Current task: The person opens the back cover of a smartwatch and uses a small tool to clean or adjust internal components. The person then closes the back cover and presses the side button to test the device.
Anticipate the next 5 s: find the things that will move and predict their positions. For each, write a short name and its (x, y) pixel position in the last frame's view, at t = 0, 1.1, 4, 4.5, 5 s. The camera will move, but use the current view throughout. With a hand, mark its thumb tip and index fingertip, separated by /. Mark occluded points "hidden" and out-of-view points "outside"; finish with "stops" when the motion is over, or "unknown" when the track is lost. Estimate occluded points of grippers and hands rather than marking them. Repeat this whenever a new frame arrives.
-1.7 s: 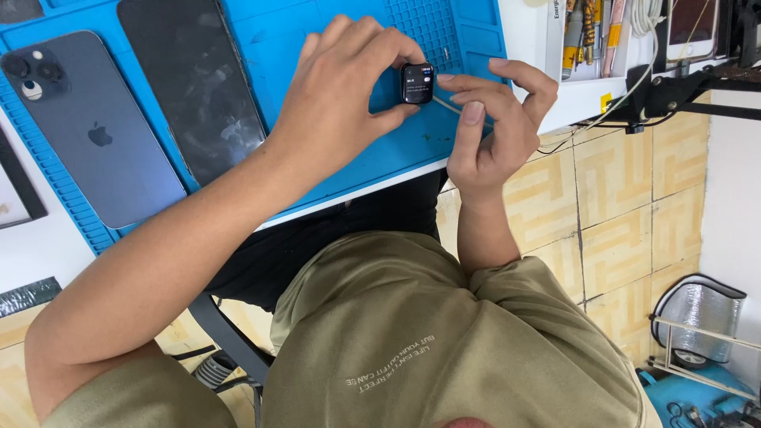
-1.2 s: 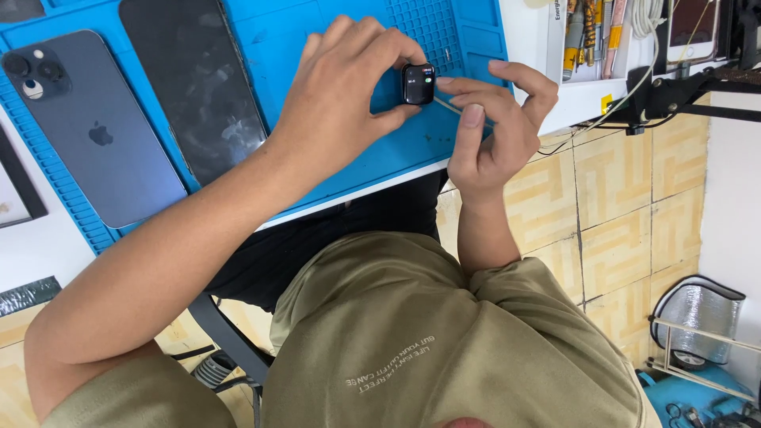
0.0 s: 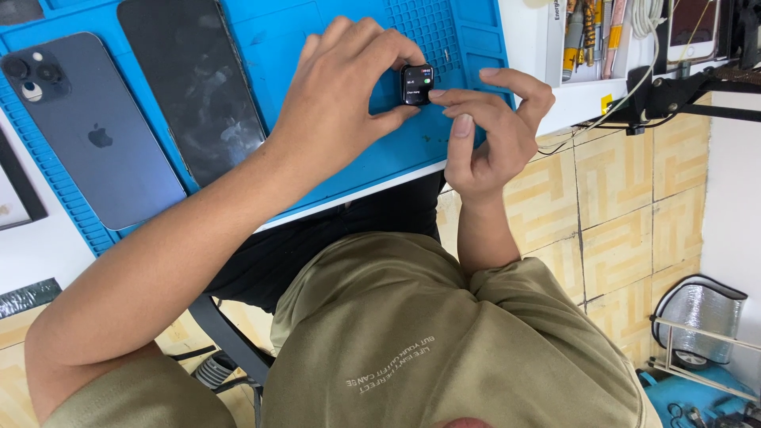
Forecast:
smartwatch: (416, 84) (417, 85) (440, 121) (436, 116) (441, 128)
left hand: (415, 107)/(413, 70) (415, 105)/(415, 70) (427, 146)/(444, 98) (428, 141)/(425, 101) (441, 147)/(448, 112)

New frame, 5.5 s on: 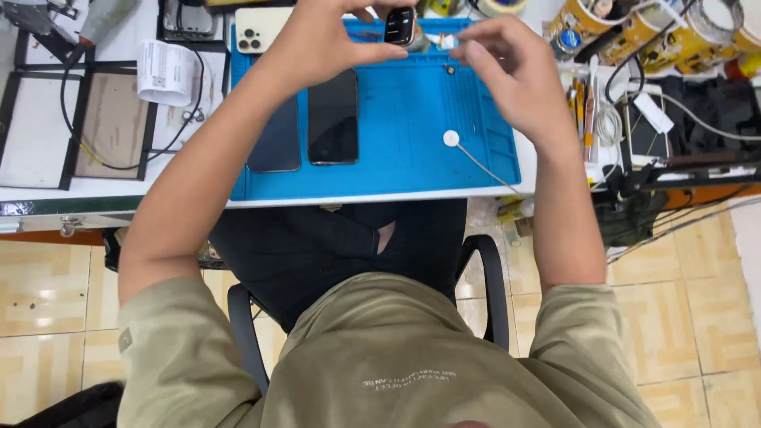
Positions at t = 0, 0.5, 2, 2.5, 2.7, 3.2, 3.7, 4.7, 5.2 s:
smartwatch: (400, 26) (350, 23) (357, 21) (364, 20) (360, 16) (354, 11) (353, 16) (355, 47) (354, 49)
left hand: (400, 52)/outside (354, 42)/outside (362, 39)/outside (362, 40)/outside (359, 36)/outside (347, 26)/outside (348, 31)/outside (341, 58)/(341, 13) (341, 59)/(341, 15)
right hand: (470, 46)/(461, 36) (368, 12)/outside (365, 27)/outside (367, 39)/outside (365, 42)/outside (378, 22)/outside (372, 31)/(367, 3) (371, 78)/(381, 37) (371, 81)/(388, 25)

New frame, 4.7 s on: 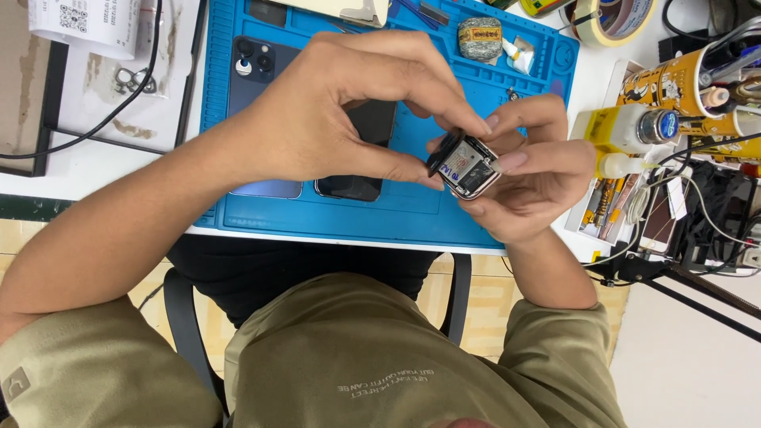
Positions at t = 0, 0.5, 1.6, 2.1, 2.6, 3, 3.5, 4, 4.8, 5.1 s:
smartwatch: (467, 165) (466, 167) (465, 168) (467, 170) (475, 159) (479, 127) (418, 29) (450, 89) (477, 208) (481, 205)
orange patterned blade tool: hidden hidden hidden hidden hidden hidden (646, 230) (646, 230) (701, 230) (627, 272)
left hand: (445, 184)/(478, 129) (443, 184)/(476, 129) (444, 185)/(474, 131) (443, 185)/(474, 139) (457, 170)/(478, 127) (457, 136)/(475, 97) (407, 54)/(417, 5) (438, 109)/(456, 67) (449, 215)/(485, 185) (454, 213)/(489, 183)
right hand: (467, 202)/(512, 161) (465, 206)/(534, 153) (465, 207)/(533, 150) (464, 203)/(532, 156) (474, 188)/(543, 154) (511, 168)/(559, 119) (575, 139)/(577, 118) (647, 241)/(654, 245) (710, 270)/(697, 254) (678, 284)/(662, 263)

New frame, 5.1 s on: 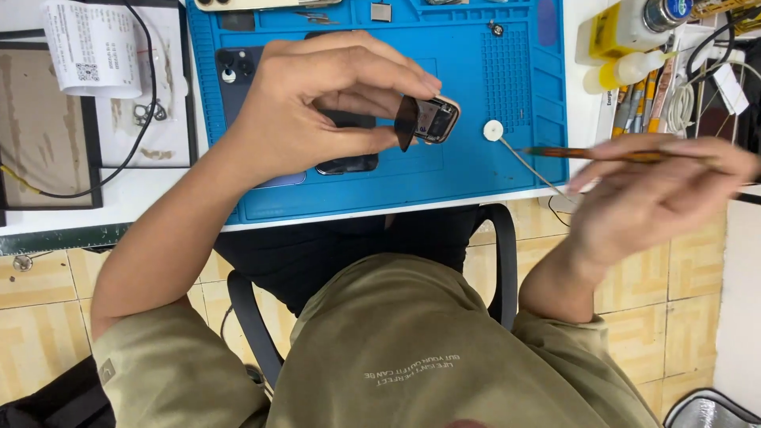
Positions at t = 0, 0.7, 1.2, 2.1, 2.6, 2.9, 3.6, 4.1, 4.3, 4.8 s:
smartwatch: (432, 120) (427, 120) (427, 124) (424, 137) (423, 140) (424, 142) (425, 149) (420, 155) (421, 151) (434, 112)
orange patterned blade tool: (618, 156) (516, 164) (510, 173) (543, 171) (550, 196) (540, 204) (538, 218) (534, 221) (538, 224) (514, 220)
left hand: (414, 139)/(427, 93) (409, 139)/(420, 92) (410, 138)/(422, 96) (405, 146)/(420, 111) (408, 154)/(421, 115) (406, 155)/(423, 117) (406, 157)/(423, 124) (406, 164)/(422, 130) (408, 165)/(421, 126) (415, 138)/(411, 99)
right hand: (689, 157)/(671, 141) (475, 155)/(465, 148) (470, 160)/(463, 150) (488, 154)/(490, 147) (503, 189)/(500, 172) (493, 190)/(493, 178) (488, 200)/(493, 191) (482, 208)/(488, 198) (490, 215)/(494, 197) (494, 203)/(501, 187)

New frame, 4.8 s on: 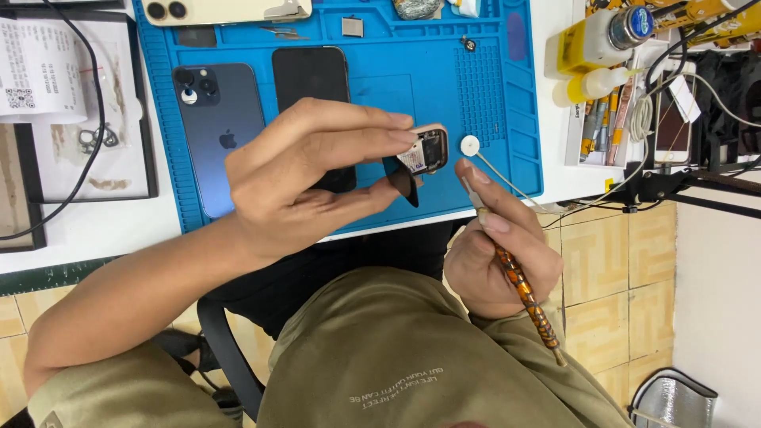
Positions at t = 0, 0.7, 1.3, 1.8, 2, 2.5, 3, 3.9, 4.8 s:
smartwatch: (423, 155) (413, 148) (414, 145) (420, 145) (421, 147) (418, 145) (416, 141) stops
orange patterned blade tool: (510, 265) (484, 254) (487, 251) (493, 250) (495, 252) (491, 250) (484, 248) (497, 234) (497, 216)
left hand: (404, 180)/(399, 144) (401, 173)/(391, 140) (401, 177)/(392, 139) (409, 170)/(399, 136) (411, 168)/(397, 137) (408, 166)/(394, 134) (404, 164)/(394, 134) (404, 160)/(395, 129) (401, 163)/(391, 122)
right hand: (485, 240)/(491, 222) (452, 220)/(460, 200) (446, 211)/(457, 191) (451, 208)/(459, 187) (451, 212)/(458, 189) (448, 209)/(454, 188) (444, 208)/(450, 190) (452, 200)/(460, 179) (459, 183)/(461, 157)

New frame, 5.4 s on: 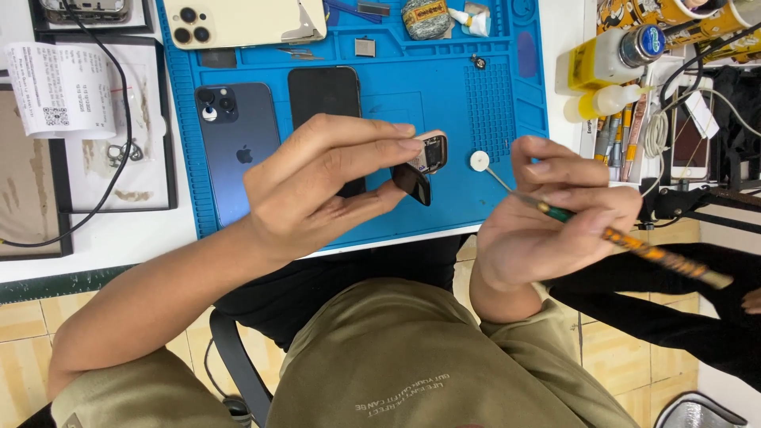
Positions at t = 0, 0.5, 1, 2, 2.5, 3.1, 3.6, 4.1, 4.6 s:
smartwatch: (426, 156) (431, 163) (430, 158) (437, 174) (438, 197) (444, 214) (443, 207) stops
orange patterned blade tool: (621, 239) (496, 233) (456, 232) (611, 245) (557, 178) (595, 204) (570, 247) stops
left hand: (409, 176)/(406, 149) (397, 197)/(415, 170) (404, 190)/(418, 164) (418, 205)/(422, 143) (414, 219)/(430, 160) (416, 234)/(437, 180) stops
right hand: (602, 208)/(567, 196) (448, 170)/(452, 148) (448, 160)/(451, 149) (574, 153)/(549, 168) (523, 190)/(495, 175) (556, 205)/(559, 190) (516, 244)/(509, 223) (508, 239)/(501, 219) (498, 244)/(489, 218)

